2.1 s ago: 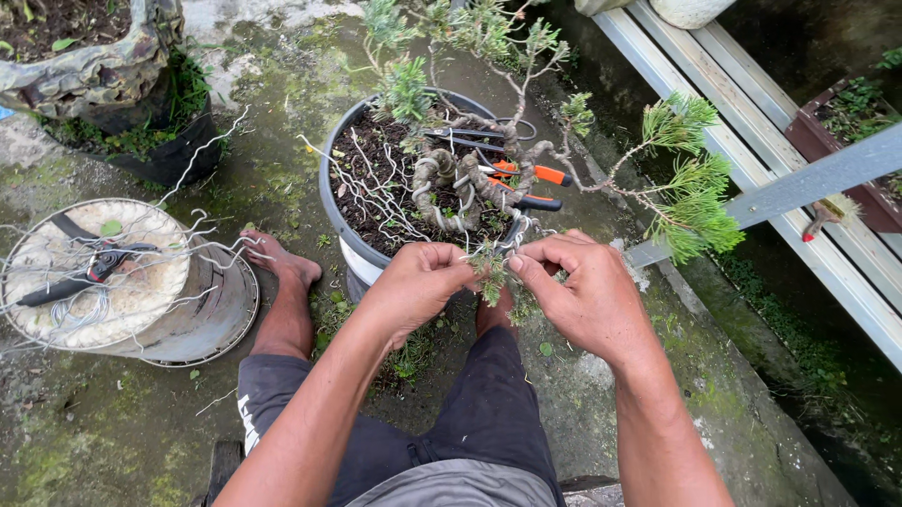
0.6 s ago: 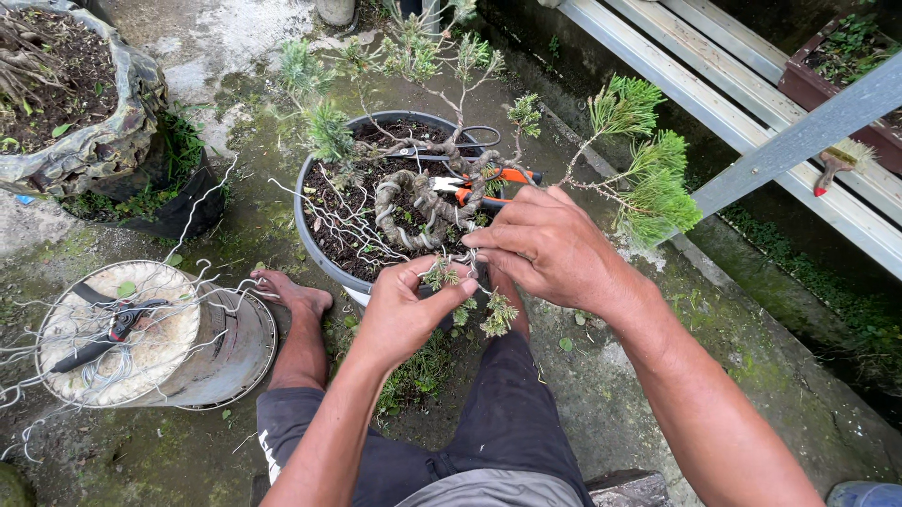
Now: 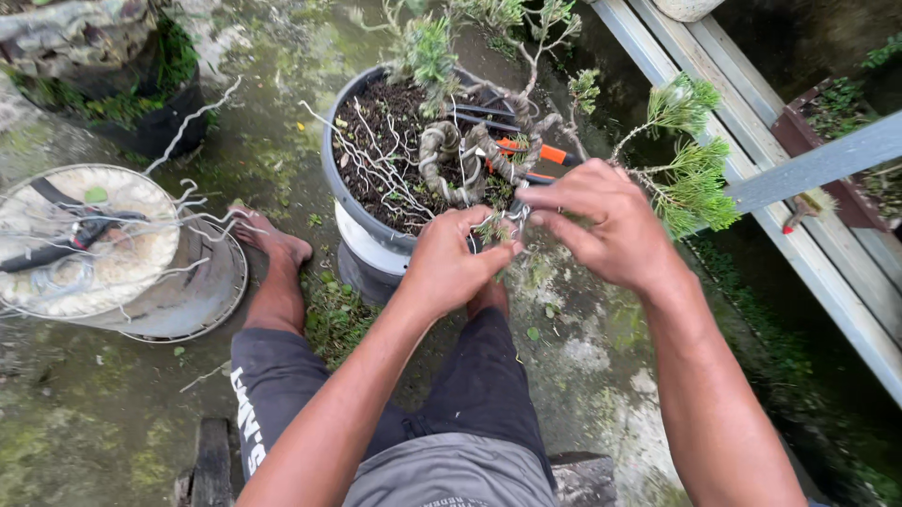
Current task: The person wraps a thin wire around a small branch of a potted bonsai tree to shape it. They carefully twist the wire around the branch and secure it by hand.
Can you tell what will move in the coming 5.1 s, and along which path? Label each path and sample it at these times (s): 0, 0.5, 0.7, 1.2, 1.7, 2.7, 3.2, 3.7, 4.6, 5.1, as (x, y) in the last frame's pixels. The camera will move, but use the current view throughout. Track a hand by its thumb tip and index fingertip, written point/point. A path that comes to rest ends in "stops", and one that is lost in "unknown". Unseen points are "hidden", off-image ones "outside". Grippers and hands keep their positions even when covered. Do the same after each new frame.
thin silver shaping wire: (513, 218) (505, 214) (505, 214) (505, 214) (505, 214) (505, 214) (526, 198) (522, 210) (472, 235) (472, 235)
left hand: (511, 249)/(512, 231) (401, 328)/(406, 316) (388, 371)/(386, 363) (373, 359)/(377, 354) (372, 358)/(377, 352) (386, 360)/(387, 356) (402, 361)/(405, 361) (405, 339)/(408, 340) (391, 215)/(349, 208) (353, 184)/(333, 160)
right hand: (539, 217)/(523, 197) (532, 301)/(553, 254) (527, 305)/(549, 262) (577, 250)/(568, 228) (579, 286)/(588, 257) (597, 237)/(602, 227) (556, 201)/(555, 226) (546, 205)/(567, 237) (504, 311)/(497, 316) (487, 364)/(482, 366)

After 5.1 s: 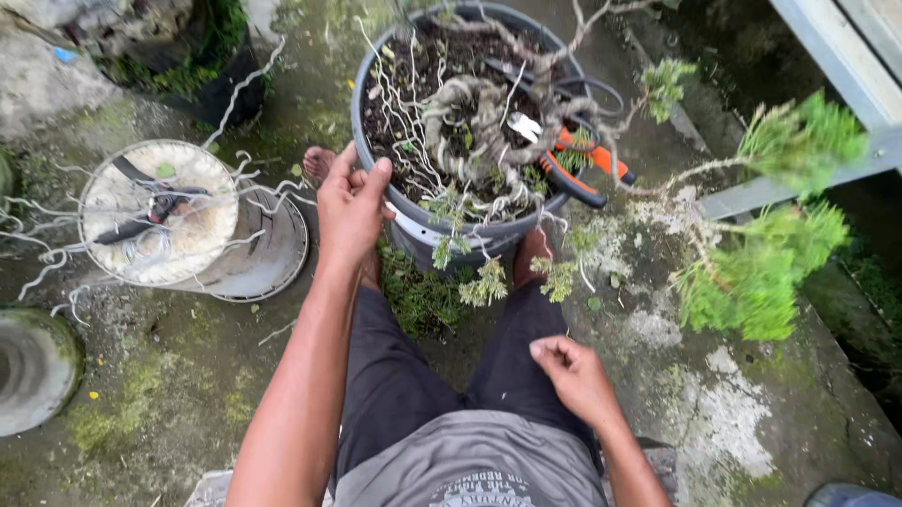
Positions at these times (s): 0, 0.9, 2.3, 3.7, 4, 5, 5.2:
left hand: (386, 163)/(366, 135) (388, 114)/(400, 106) (399, 111)/(398, 109) (445, 136)/(446, 107) (422, 64)/(425, 87) (371, 89)/(371, 94) (356, 79)/(332, 55)
right hand: (536, 350)/(530, 352) (517, 354)/(520, 359) stops

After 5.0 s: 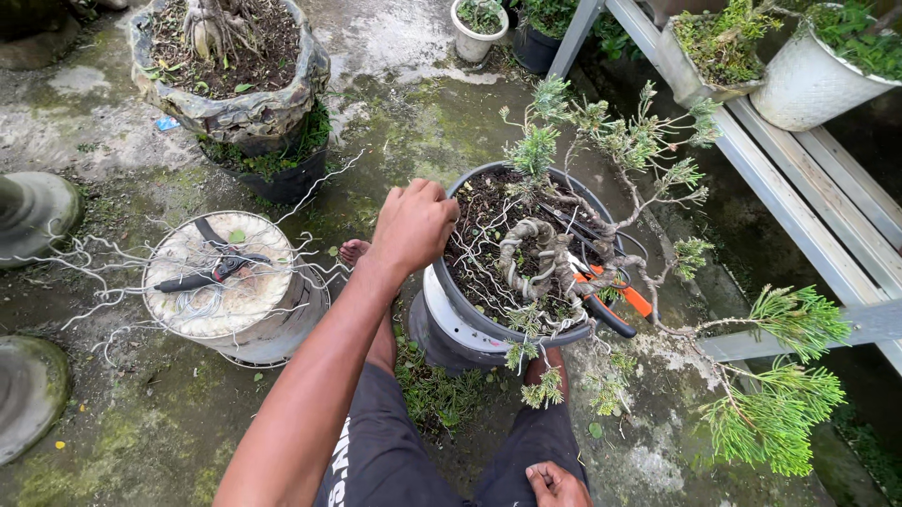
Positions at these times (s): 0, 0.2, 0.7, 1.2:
left hand: (452, 214)/(449, 217) (443, 205)/(427, 185) (456, 220)/(428, 212) (447, 218)/(440, 218)

